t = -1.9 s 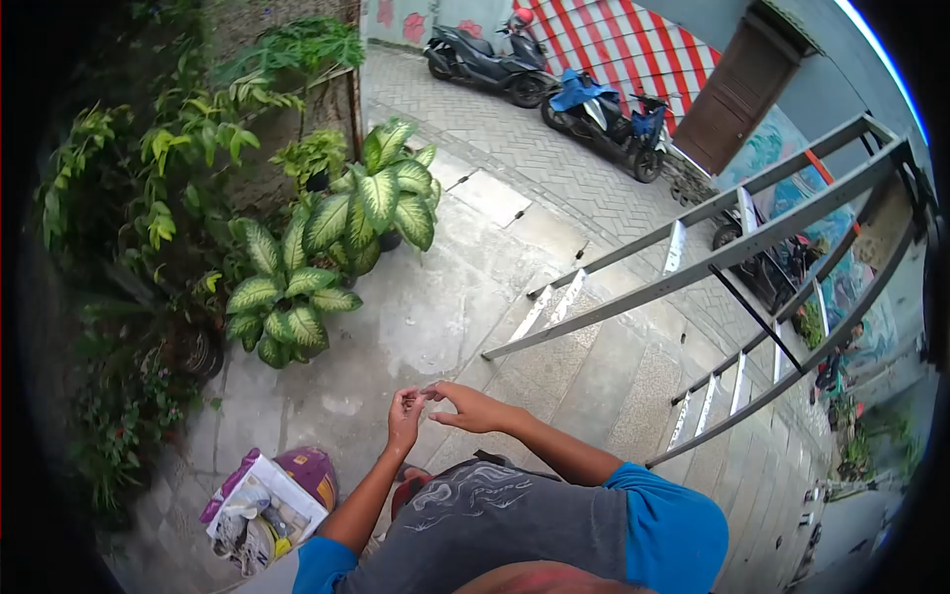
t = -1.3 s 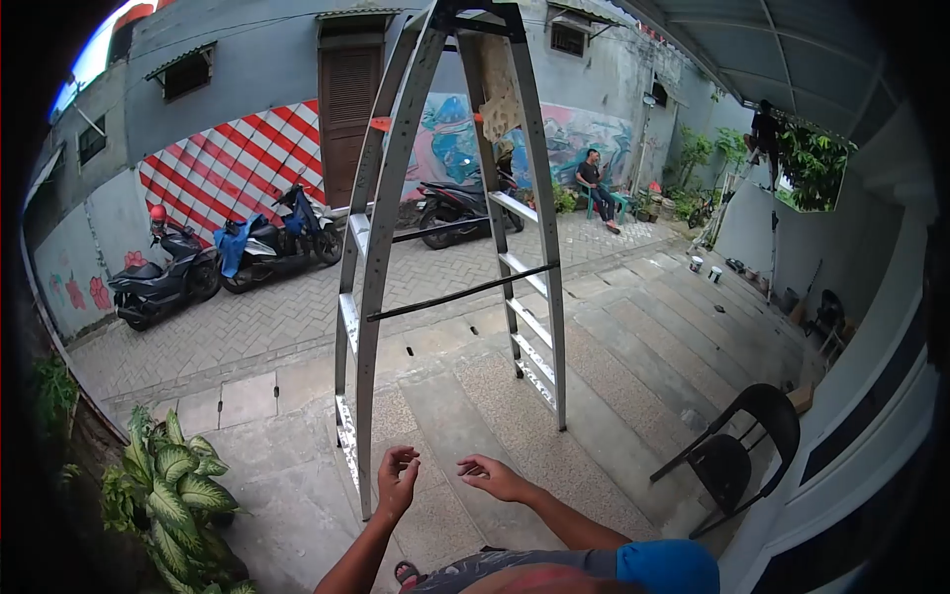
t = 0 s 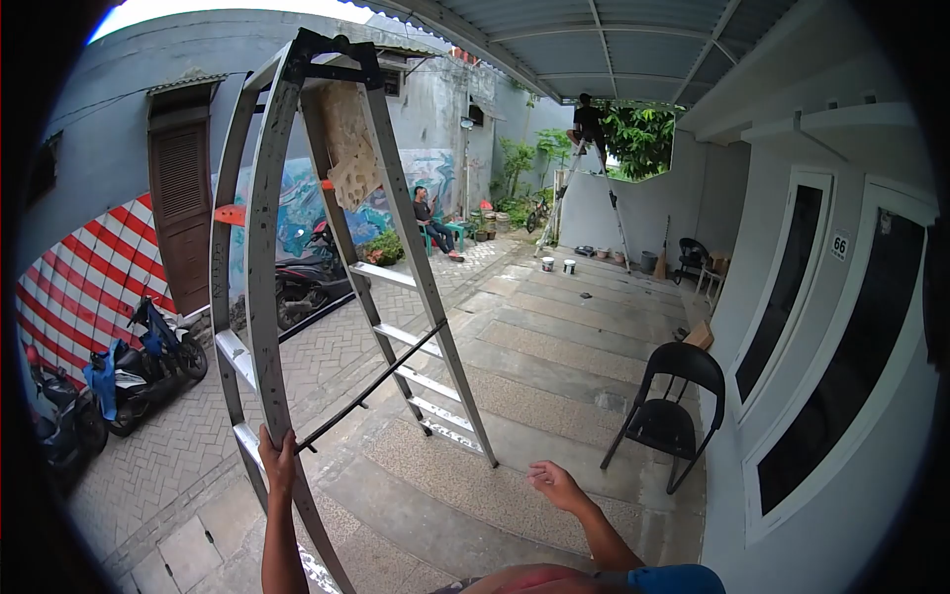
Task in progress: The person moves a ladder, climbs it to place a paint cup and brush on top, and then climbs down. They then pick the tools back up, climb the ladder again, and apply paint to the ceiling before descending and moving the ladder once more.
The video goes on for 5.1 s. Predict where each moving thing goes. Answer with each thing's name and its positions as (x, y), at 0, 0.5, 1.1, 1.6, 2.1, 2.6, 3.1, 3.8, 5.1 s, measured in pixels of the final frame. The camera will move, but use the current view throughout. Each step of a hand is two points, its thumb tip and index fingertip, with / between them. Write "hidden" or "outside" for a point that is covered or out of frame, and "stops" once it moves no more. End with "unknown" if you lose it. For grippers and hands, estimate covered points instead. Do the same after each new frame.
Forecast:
aluminium A-frame stepladder: (338, 312) (341, 279) (326, 246) (321, 239) (331, 220) (288, 271) (323, 246) (384, 220) (453, 260)
left hand: (288, 430)/(280, 428) (236, 407)/(252, 396) (213, 357)/(216, 353) (207, 370)/(201, 364) (199, 362)/(189, 354) (250, 389)/(234, 388) (238, 370)/(239, 381) (304, 259)/(305, 269) (425, 224)/(427, 231)
right hand: (530, 481)/(530, 467) (511, 390)/(510, 377) (452, 304)/(439, 306) (442, 303)/(431, 318) (438, 308)/(428, 325) (404, 276)/(382, 289) (384, 271)/(371, 279) (470, 238)/(457, 245) (525, 257)/(521, 256)

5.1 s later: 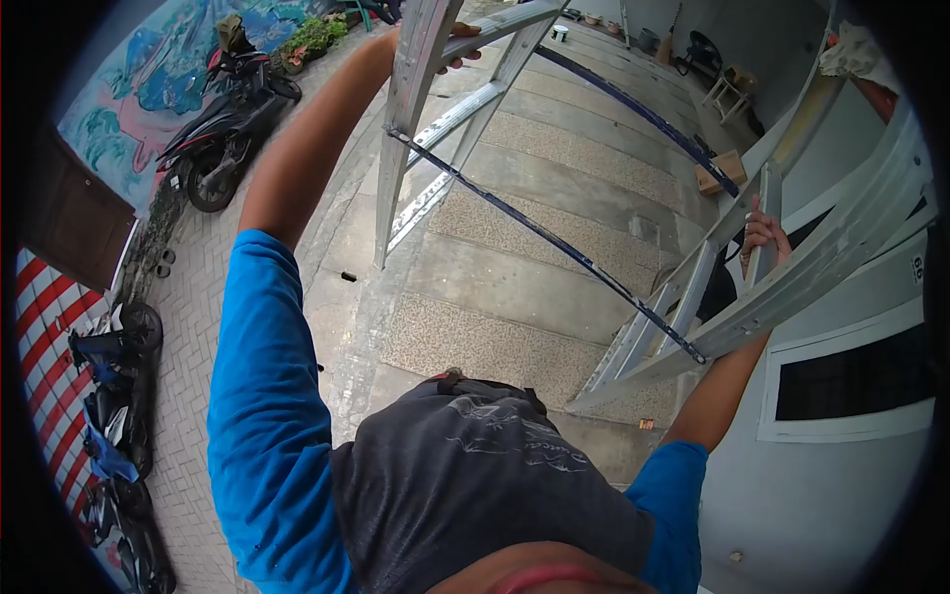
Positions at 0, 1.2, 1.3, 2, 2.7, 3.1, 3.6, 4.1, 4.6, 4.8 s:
aluminium A-frame stepladder: (631, 186) (621, 37) (622, 38) (655, 72) (672, 106) (676, 103) (646, 116) (634, 126) (666, 168) (670, 177)
left hand: (482, 32)/(480, 47) (668, 261)/(677, 175) (692, 299)/(702, 203) (710, 282)/(693, 223) (687, 295)/(676, 208) (678, 307)/(657, 219) (657, 313)/(625, 229) (655, 313)/(616, 239) (641, 303)/(601, 250) (626, 302)/(582, 262)
right hand: (772, 220)/(753, 197) (739, 197)/(720, 186) (739, 197)/(719, 187) (759, 161)/(733, 153) (768, 194)/(734, 188) (764, 199)/(729, 203) (752, 187)/(717, 195) (747, 186)/(715, 186) (741, 191)/(711, 197) (737, 193)/(705, 196)

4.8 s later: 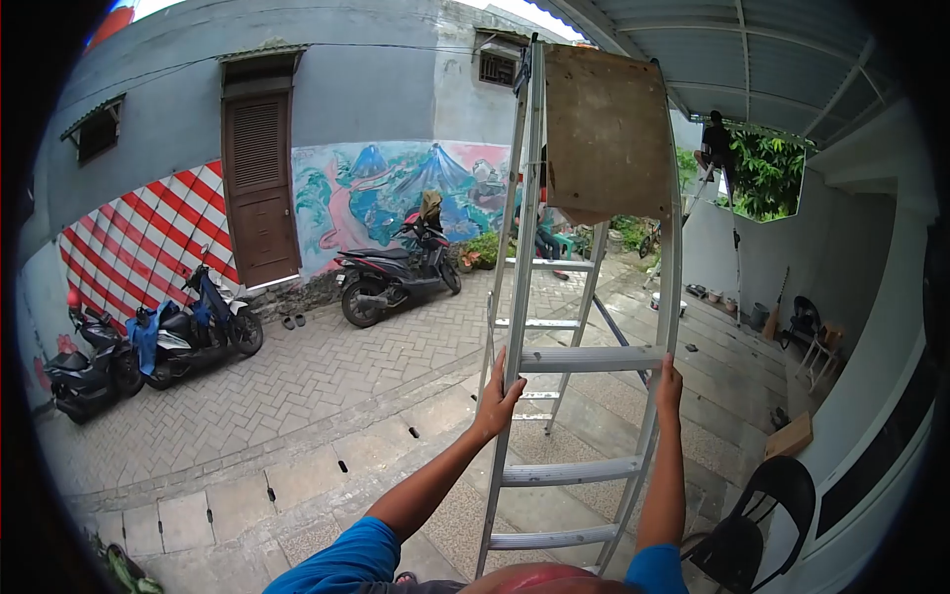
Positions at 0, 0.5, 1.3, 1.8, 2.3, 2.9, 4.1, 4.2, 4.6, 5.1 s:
aluminium A-frame stepladder: (582, 324) (572, 325) (566, 388) (554, 376) (480, 348) (462, 330) (476, 340) (478, 341) (492, 347) (491, 340)
left hand: (525, 385)/(503, 350) (518, 383)/(505, 373) (520, 376)/(514, 382) (502, 382)/(497, 390) (434, 339)/(433, 351) (420, 328)/(418, 337) (431, 317)/(431, 326) (432, 317)/(432, 326) (443, 320)/(443, 328) (448, 320)/(446, 327)
right hand: (671, 354)/(652, 367) (666, 352)/(646, 367) (673, 352)/(657, 362) (651, 337)/(632, 349) (551, 285)/(539, 306) (521, 282)/(512, 303) (527, 277)/(519, 290) (526, 275)/(518, 287) (530, 277)/(521, 290) (538, 277)/(526, 294)

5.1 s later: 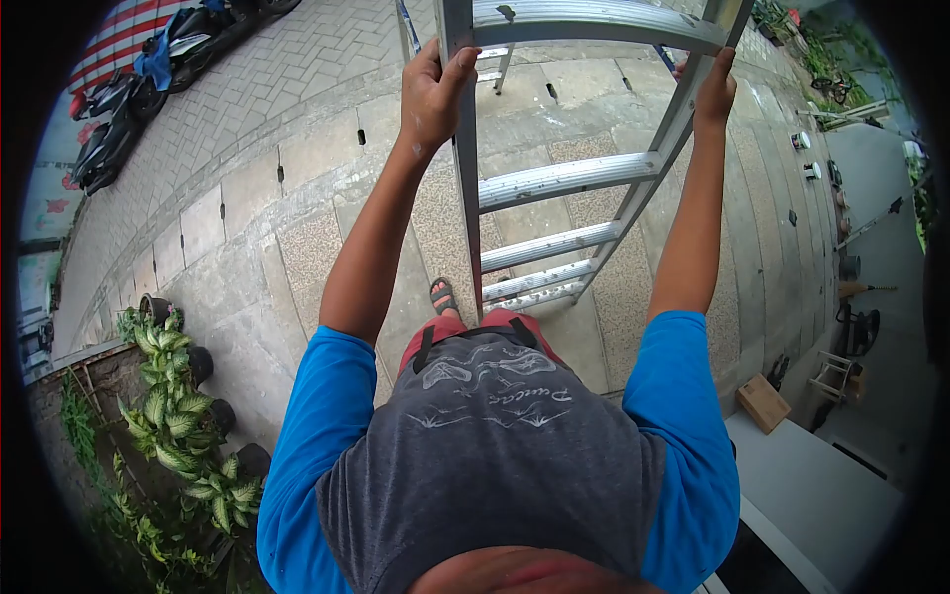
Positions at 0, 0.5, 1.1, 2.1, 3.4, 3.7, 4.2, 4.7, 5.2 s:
aluminium A-frame stepladder: (567, 111) (586, 112) (558, 88) (553, 89) outside outside outside (503, 65) (365, 113)
left hand: (466, 51)/(472, 52) (495, 27)/(479, 41) outside outside outside outside outside outside/(375, 5) (227, 44)/(247, 59)
right hand: (731, 54)/(687, 53) (734, 56)/(690, 57) outside/(651, 3) outside/(644, 3) outside/(643, 3) outside/(643, 4) outside/(643, 2) outside/(617, 2) outside

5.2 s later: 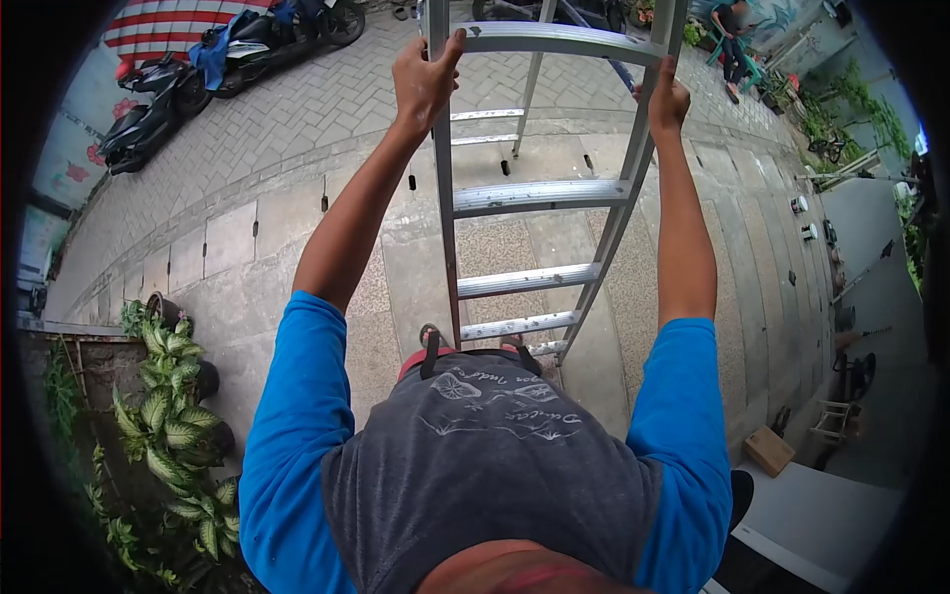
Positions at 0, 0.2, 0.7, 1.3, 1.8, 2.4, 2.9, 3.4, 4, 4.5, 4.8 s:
aluminium A-frame stepladder: (542, 141) (523, 152) (516, 168) (502, 159) (510, 160) (525, 146) (523, 131) (495, 155) (496, 172) (478, 155) (464, 162)
left hand: (463, 33)/(450, 56) (430, 52)/(422, 73) (411, 77)/(403, 97) (416, 56)/(407, 80) (400, 67)/(400, 98) (390, 72)/(401, 96) (390, 71)/(399, 92) (387, 74)/(390, 97) (382, 80)/(383, 98) (360, 82)/(363, 102) (354, 88)/(357, 106)
right hand: (668, 58)/(643, 79) (653, 61)/(627, 83) (643, 67)/(612, 88) (640, 68)/(608, 88) (630, 68)/(603, 89) (627, 69)/(601, 93) (624, 68)/(598, 92) (626, 68)/(593, 88) (620, 68)/(591, 91) (598, 64)/(574, 91) (597, 64)/(571, 90)

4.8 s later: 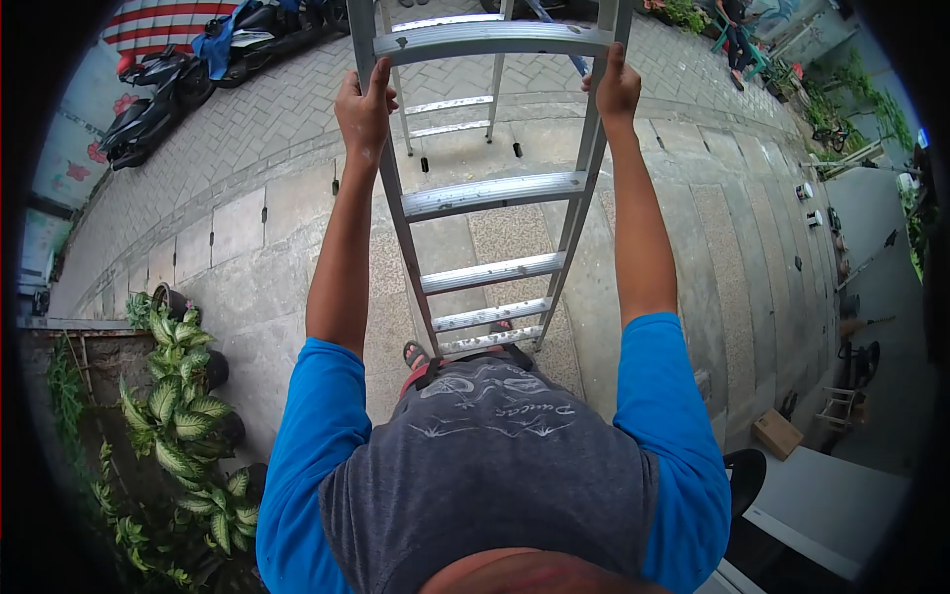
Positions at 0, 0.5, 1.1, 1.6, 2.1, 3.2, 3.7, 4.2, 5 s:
aluminium A-frame stepladder: (493, 134) (491, 162) (495, 168) (493, 153) (494, 157) (493, 161) (493, 164) (494, 154) (496, 150)
left hand: (387, 60)/(386, 79) (391, 62)/(392, 79) (391, 65)/(394, 79) (403, 67)/(398, 83) (392, 69)/(389, 85) (402, 54)/(399, 76) (388, 59)/(391, 77) (396, 70)/(396, 85) (406, 73)/(394, 81)

